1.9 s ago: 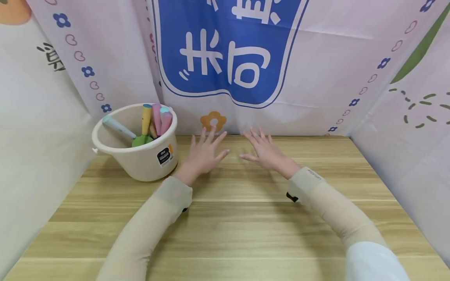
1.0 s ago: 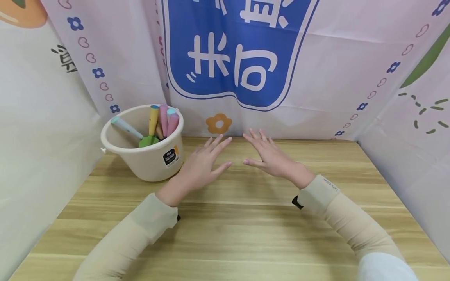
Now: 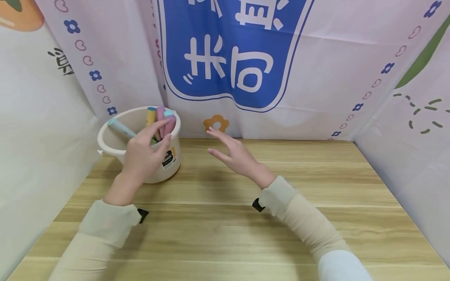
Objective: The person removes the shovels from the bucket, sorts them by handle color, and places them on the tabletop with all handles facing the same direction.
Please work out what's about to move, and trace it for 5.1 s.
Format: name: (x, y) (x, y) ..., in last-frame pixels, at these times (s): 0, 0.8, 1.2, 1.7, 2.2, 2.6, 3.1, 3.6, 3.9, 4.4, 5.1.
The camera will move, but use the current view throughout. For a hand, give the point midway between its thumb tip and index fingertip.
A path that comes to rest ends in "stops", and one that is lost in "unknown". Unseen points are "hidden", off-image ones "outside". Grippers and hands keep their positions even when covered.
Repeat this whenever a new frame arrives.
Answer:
white plastic bucket: (144, 148) (144, 148) (144, 148) (144, 148) (144, 148) (148, 149) (154, 151) (161, 153) (165, 153) (172, 154) (182, 154)
left hand: (162, 128) (98, 116) (79, 119) (84, 129) (95, 131) (98, 131) (105, 133) (114, 132) (119, 133) (126, 134) (137, 134)
right hand: (201, 141) (182, 131) (178, 128) (173, 128) (171, 129) (175, 129) (182, 131) (190, 132) (194, 133) (201, 134) (211, 136)

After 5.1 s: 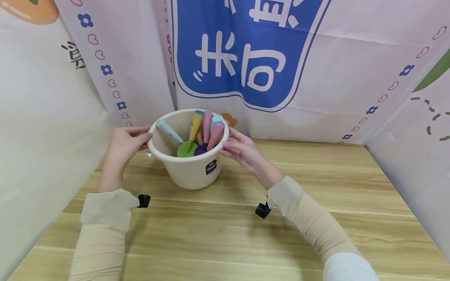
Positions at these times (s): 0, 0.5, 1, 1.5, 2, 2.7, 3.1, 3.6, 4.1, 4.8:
white plastic bucket: (191, 152) (196, 154) (201, 155) (208, 155) stops
left hand: (146, 130) (152, 131) (156, 132) (163, 133) (165, 132) (168, 127) (171, 128) (172, 129) unknown
right hand: (220, 134) (226, 136) (231, 138) (239, 140) (241, 138) (248, 131) (243, 130) (236, 130) (231, 132) (230, 132)

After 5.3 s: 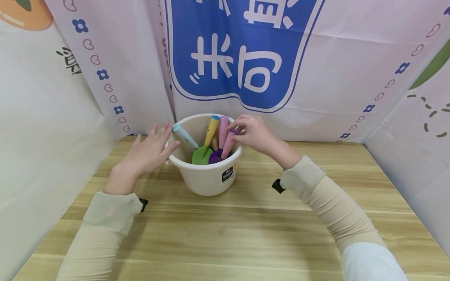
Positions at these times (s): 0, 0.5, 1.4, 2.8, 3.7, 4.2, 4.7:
purple pointed shovel with pink handle: (225, 154) (225, 154) (229, 151) (227, 138) (248, 122) (277, 115) (297, 119)
right hand: (223, 134) (223, 135) (226, 132) (239, 112) (276, 98) (311, 97) (332, 106)

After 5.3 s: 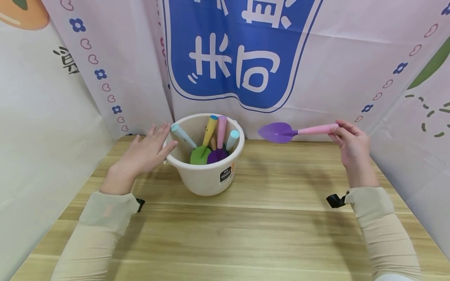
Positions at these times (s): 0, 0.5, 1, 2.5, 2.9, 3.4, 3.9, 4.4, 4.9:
purple pointed shovel with pink handle: (297, 132) (290, 146) (287, 153) (288, 158) (287, 158) (282, 159) (282, 159) (276, 160) (276, 160)
right hand: (326, 123) (316, 136) (311, 143) (307, 147) (307, 147) (302, 150) (305, 152) (311, 147) (309, 135)

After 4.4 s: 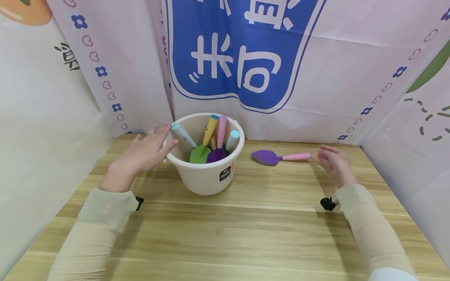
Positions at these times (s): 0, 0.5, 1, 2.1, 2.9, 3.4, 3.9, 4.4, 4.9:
right hand: (310, 148) (309, 136) (294, 126) (239, 124) (226, 136) (225, 134) (224, 129) (226, 126) (225, 124)

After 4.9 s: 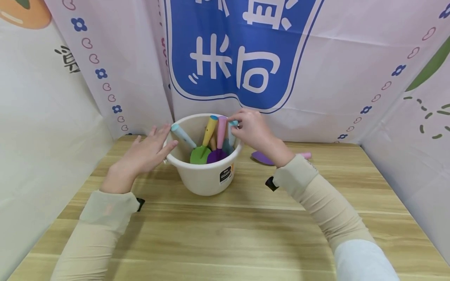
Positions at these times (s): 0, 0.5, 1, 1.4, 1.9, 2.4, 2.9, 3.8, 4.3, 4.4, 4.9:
light blue shovel with light blue handle: (231, 141) (231, 138) (232, 135) (232, 131) (237, 126) (245, 123) (258, 126) (280, 134) (285, 143) (285, 146) (283, 159)
right hand: (224, 124) (224, 120) (225, 116) (225, 112) (236, 103) (259, 97) (283, 105) (314, 120) (317, 135) (317, 138) (313, 152)

